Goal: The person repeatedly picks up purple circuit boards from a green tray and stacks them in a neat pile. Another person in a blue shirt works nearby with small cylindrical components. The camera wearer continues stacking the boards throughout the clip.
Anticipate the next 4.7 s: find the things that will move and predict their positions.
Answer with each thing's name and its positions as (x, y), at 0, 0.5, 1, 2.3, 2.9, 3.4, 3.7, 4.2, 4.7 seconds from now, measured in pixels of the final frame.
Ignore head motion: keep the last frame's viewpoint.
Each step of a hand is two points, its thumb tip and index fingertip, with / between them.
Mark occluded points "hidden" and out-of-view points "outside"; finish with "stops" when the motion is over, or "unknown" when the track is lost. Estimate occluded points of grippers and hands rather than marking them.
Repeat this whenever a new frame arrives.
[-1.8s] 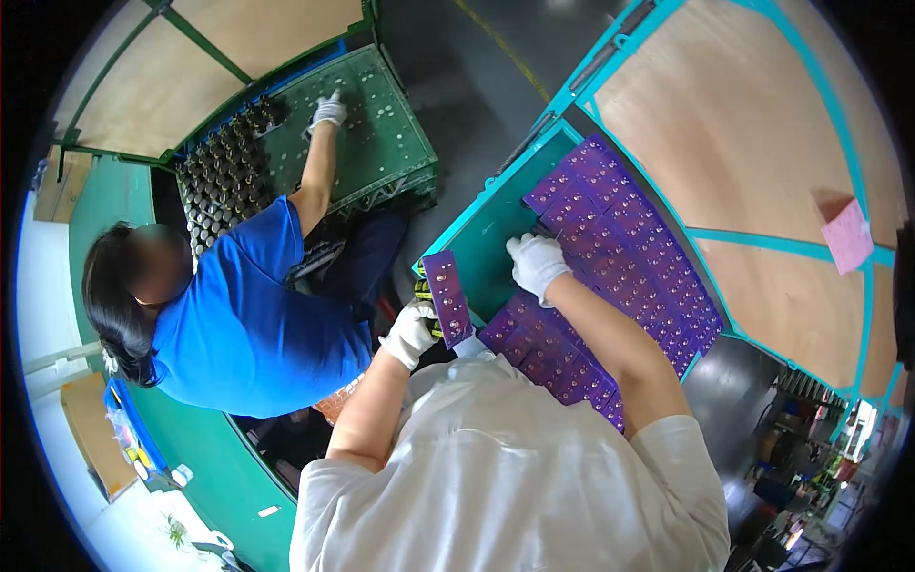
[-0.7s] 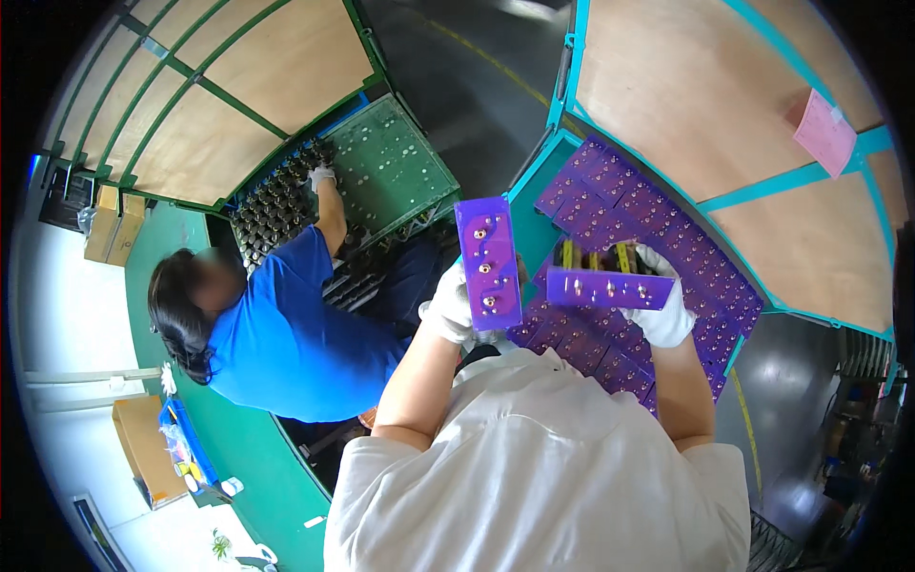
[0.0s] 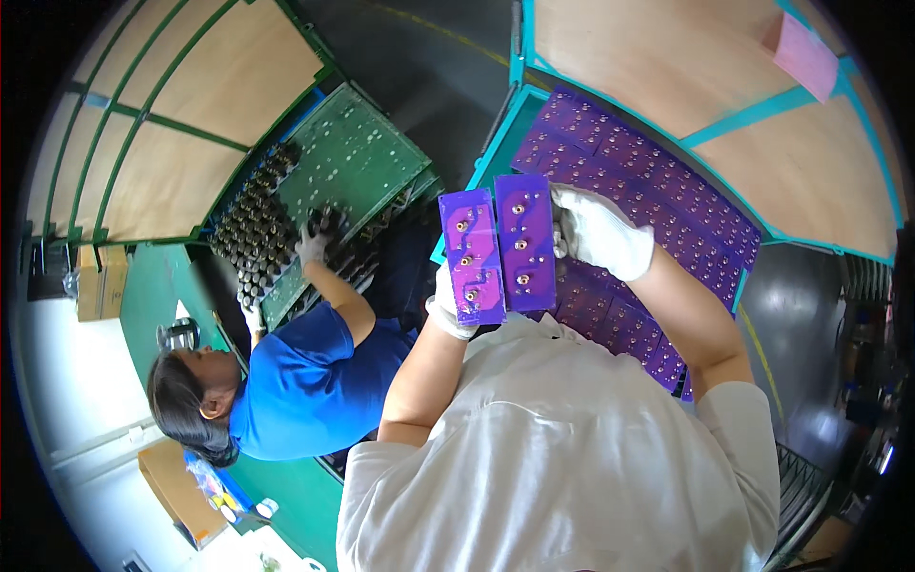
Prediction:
purple circuit board: (470, 257) (434, 264) (389, 252) (330, 179) (325, 199) (310, 191) (314, 190) hidden hidden
purple circuit board: (525, 243) (498, 245) (470, 232) (383, 164) (344, 192) stops
left hand: (465, 242)/(493, 224) (442, 256)/(465, 234) (411, 242)/(433, 219) (379, 182)/(394, 165) (332, 210)/(332, 199) (323, 189)/(328, 189) (384, 222)/(397, 216) (491, 336)/(486, 333) (494, 349)/(488, 345)
right hand: (553, 188)/(527, 199) (523, 185)/(497, 192) (490, 176)/(467, 186) (523, 227)/(505, 236) (559, 237)/(547, 247) (580, 266)/(568, 275) (593, 302)/(584, 304) (635, 400)/(630, 398) (603, 397)/(600, 398)

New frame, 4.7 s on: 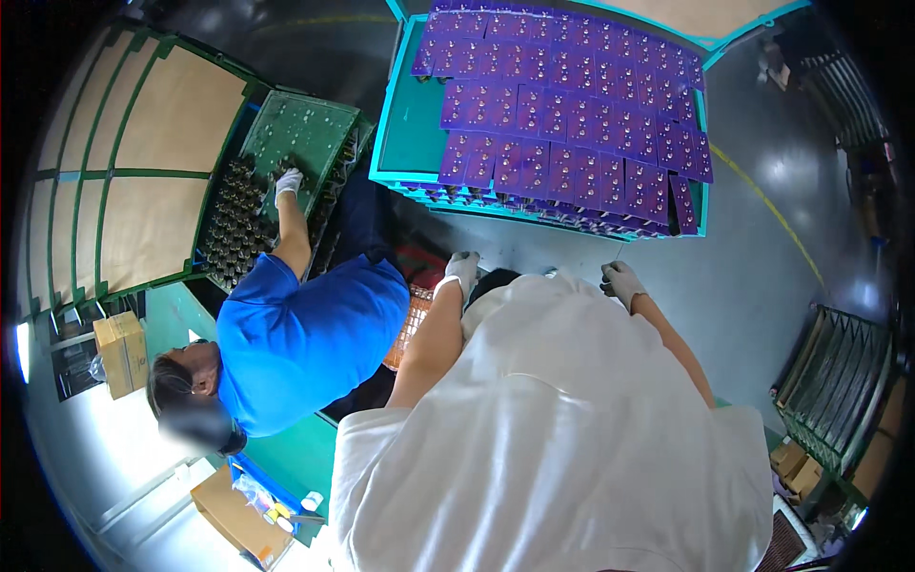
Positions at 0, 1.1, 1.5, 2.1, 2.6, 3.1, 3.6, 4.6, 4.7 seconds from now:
purple circuit board: (455, 159) (455, 159) (455, 159) (455, 159) (455, 155) (430, 128) (498, 110) (443, 93) (436, 93)
purple circuit board: (480, 162) (480, 162) (480, 162) (480, 162) (481, 158) (461, 136) (549, 115) (492, 95) (484, 95)
left hand: (473, 254)/(469, 254) (448, 259)/(445, 256) (444, 264)/(444, 263) (466, 223)/(453, 208) (470, 166)/(454, 160) (462, 162)/(431, 141) (449, 132)/(488, 107) (418, 127)/(451, 101) (413, 127)/(446, 102)
right hand: (603, 266)/(602, 271) (571, 287)/(578, 286) (568, 290)/(575, 290) (566, 303)/(573, 304) (600, 298)/(604, 303) (563, 159)/(556, 168) (538, 61)/(490, 70) (494, 46)/(465, 51) (487, 46)/(457, 53)

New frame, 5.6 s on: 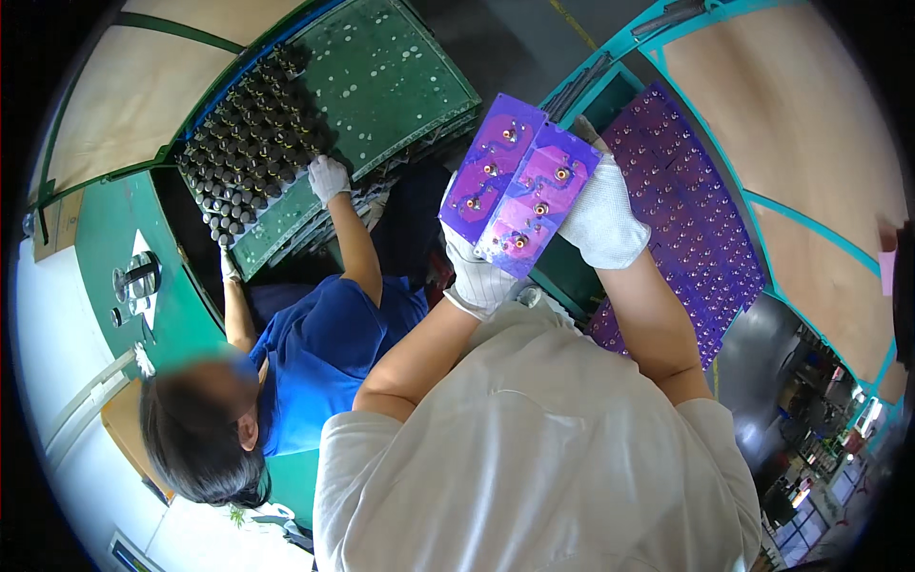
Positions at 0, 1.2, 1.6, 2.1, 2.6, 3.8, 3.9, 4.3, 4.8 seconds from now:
purple circuit board: (490, 167) (375, 164) (370, 164) (373, 166) (371, 168) (346, 168) (341, 169) (323, 211) (324, 185)
purple circuit board: (539, 204) (424, 179) (419, 175) (423, 176) (423, 177) (383, 154) (379, 155) (352, 196) (360, 178)
left hand: (444, 203)/(485, 172) (354, 218)/(366, 172) (421, 189)/(370, 176) (424, 192)/(373, 179) (361, 208)/(368, 171) (387, 172)/(373, 161) (385, 173)/(372, 161) (367, 211)/(344, 204) (368, 198)/(336, 195)
right hand: (588, 123)/(547, 130) (430, 96)/(405, 113) (408, 98)/(391, 117) (411, 100)/(394, 119) (409, 97)/(392, 116) (460, 92)/(431, 111) (466, 94)/(436, 114) (560, 135)/(531, 149) (628, 209)/(601, 213)

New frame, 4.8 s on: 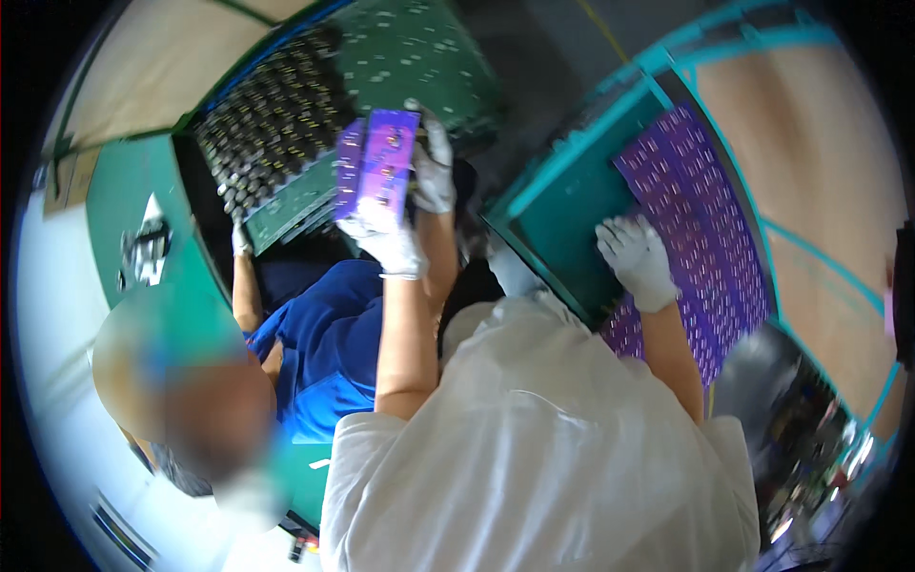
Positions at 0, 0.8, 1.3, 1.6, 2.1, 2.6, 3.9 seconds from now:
purple circuit board: (350, 169) (388, 100) (394, 109) (408, 114) (408, 114) (408, 114) hidden
left hand: (393, 185)/(361, 179) (388, 111)/(370, 126) (415, 130)/(387, 131) (420, 143)/(409, 135) (546, 295)/(547, 297) (587, 314)/(599, 318) (601, 321)/(606, 328)
right hand: (647, 221)/(620, 222) (687, 393)/(670, 384) (641, 418)/(636, 417) (620, 401)/(615, 401) (602, 396)/(592, 392) (626, 377)/(614, 356) (604, 357)/(619, 347)

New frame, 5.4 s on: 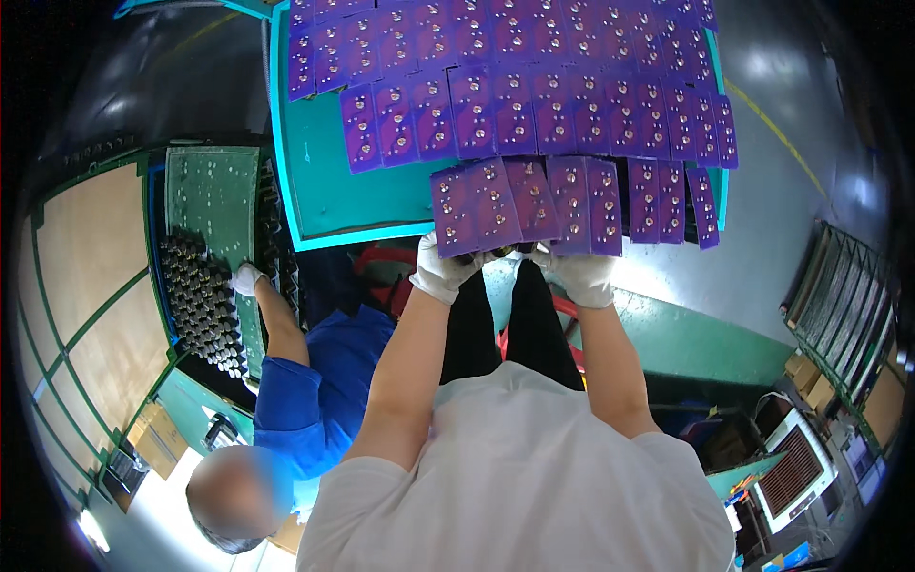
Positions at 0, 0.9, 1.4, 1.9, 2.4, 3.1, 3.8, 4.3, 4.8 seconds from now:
bunch of five purple circuit boards: (530, 203) (521, 219) (473, 267) (447, 335) (462, 344) (377, 422) (295, 414) (296, 382) (352, 388)
left hand: (444, 221)/(467, 209) (432, 240)/(459, 219) (345, 295)/(369, 229) (354, 373)/(331, 296) (343, 388)/(325, 336) (311, 429)/(287, 390) (273, 362)/(264, 344) (282, 332)/(274, 303) (297, 347)/(291, 315)
right hand: (602, 231)/(574, 206) (527, 246)/(542, 217) (546, 238)/(586, 193) (535, 224)/(529, 201) (554, 212)/(577, 155) (486, 259)/(468, 274) (389, 369)/(333, 343) (369, 365)/(304, 349) (442, 358)/(396, 271)

